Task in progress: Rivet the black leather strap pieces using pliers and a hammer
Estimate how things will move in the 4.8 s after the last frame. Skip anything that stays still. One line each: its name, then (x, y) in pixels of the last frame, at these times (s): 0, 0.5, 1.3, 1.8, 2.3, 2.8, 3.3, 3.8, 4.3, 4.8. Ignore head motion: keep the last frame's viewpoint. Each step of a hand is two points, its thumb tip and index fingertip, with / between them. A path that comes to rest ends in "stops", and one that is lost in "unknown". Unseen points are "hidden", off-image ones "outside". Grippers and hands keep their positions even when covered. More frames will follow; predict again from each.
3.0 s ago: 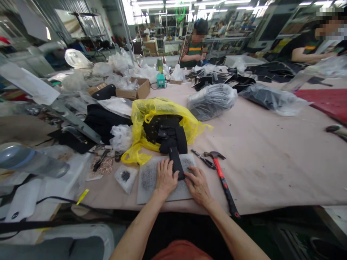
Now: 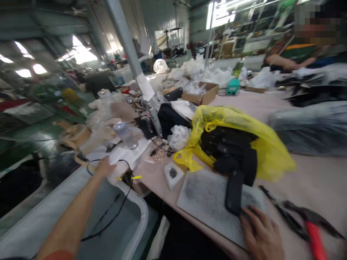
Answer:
long black leather strap piece: (234, 191) (234, 191) (234, 191) (233, 191) (235, 200) (231, 210) (231, 210) (229, 208) stops
dark metal pliers: (157, 149) (157, 149) (157, 149) (157, 149) (157, 149) (157, 149) (157, 149) (157, 149) (156, 145) (155, 139)
left hand: (115, 163)/(110, 159) (166, 162)/(166, 155) (227, 203)/(225, 193) (233, 209)/(233, 196) (228, 203)/(233, 199) (227, 203)/(231, 196) (224, 204)/(232, 197) (185, 168)/(189, 165) unknown
right hand: (243, 220)/(241, 210) (247, 217)/(243, 208) (249, 218)/(242, 206) (245, 195)/(245, 184) (245, 195)/(244, 184) (240, 207)/(237, 197) (234, 213)/(232, 199) (230, 214)/(229, 200) (231, 212)/(230, 197) (231, 212)/(230, 196)

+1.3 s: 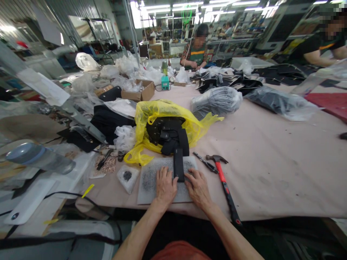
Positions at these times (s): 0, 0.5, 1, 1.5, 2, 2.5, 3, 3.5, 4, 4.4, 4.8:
long black leather strap piece: (178, 165) (178, 166) (180, 173) (179, 181) stops
dark metal pliers: (104, 160) (104, 160) (104, 160) (104, 160) (104, 160) (104, 160) (99, 156) (93, 151) (159, 158) (163, 159) (165, 159)
left hand: (175, 178)/(173, 171) (179, 180)/(177, 170) (175, 178)/(177, 173) (175, 178)/(177, 171) (173, 180)/(177, 171) (134, 167)/(138, 162) unknown
right hand: (188, 181)/(184, 175) (184, 166)/(183, 158) (184, 166)/(182, 158) (182, 176)/(180, 170) (180, 183)/(177, 173) (178, 185)/(176, 175) (178, 183)/(176, 173) stops

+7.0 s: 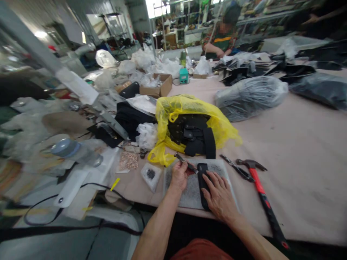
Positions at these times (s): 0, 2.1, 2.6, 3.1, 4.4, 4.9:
dark metal pliers: (185, 163) hidden hidden (132, 144) stops
right hand: (205, 188)/(202, 176) (203, 180)/(202, 173) (207, 187)/(203, 172) (206, 187)/(203, 173) (242, 172)/(242, 173) (243, 177)/(235, 179)

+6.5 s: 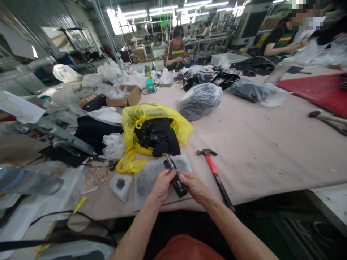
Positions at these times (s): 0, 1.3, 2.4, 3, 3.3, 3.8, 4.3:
metal pliers with black handles: (174, 172) (145, 143) (144, 145) (143, 144) stops
stack of black leather pieces: (165, 141) hidden (161, 134) (159, 140) (160, 141) (158, 144) (160, 148)
left hand: (177, 170)/(179, 172) (150, 146)/(149, 147) (146, 145)/(147, 147) (146, 146)/(147, 146) stops

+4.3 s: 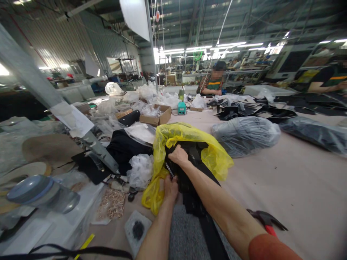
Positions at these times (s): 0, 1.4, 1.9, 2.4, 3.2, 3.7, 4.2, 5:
long black leather strap piece: (213, 238) (213, 238) (213, 238) (213, 238) (212, 245) (209, 245) (208, 252) outside
metal pliers with black handles: (170, 171) (169, 174) (167, 174) (164, 174) (186, 205) (193, 216) (193, 221) (192, 231)
stack of black leather pieces: (191, 184) (197, 189) (196, 184) (197, 184) (200, 181) stops
right hand: (169, 155)/(177, 149) (200, 166)/(205, 157) (201, 193)/(210, 176) (203, 232)/(202, 196) outside/(220, 237) outside/(218, 249) outside outside

